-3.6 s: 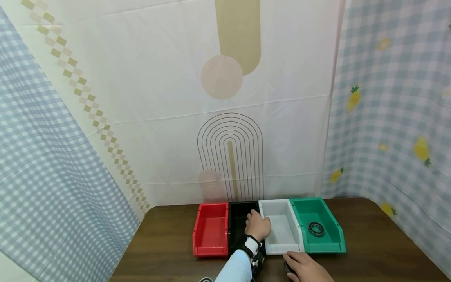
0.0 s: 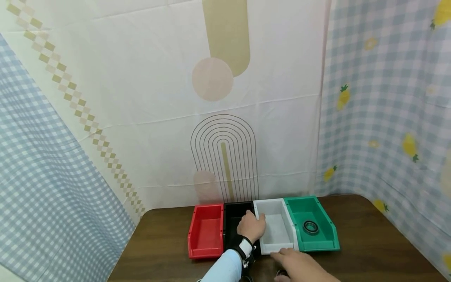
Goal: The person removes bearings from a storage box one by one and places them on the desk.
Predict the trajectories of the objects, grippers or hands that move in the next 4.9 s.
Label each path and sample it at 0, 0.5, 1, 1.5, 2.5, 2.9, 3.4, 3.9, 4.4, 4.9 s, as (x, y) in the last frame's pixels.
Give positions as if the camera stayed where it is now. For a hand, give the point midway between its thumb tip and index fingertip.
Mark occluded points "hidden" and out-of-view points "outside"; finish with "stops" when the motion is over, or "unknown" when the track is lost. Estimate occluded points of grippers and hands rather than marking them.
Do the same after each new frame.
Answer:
left hand: (257, 211) (263, 222) (280, 234) (291, 222) (292, 212) stops

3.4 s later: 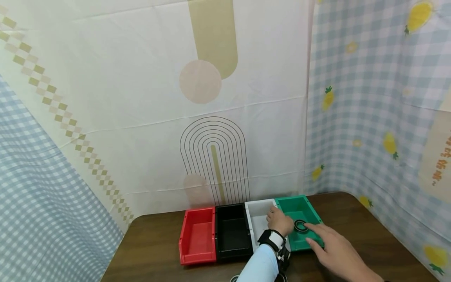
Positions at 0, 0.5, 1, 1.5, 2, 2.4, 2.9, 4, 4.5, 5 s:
right hand: (304, 233) (306, 235) (302, 233) (298, 230) (296, 224) (298, 229) (297, 228) (298, 229) (298, 222) (301, 226)

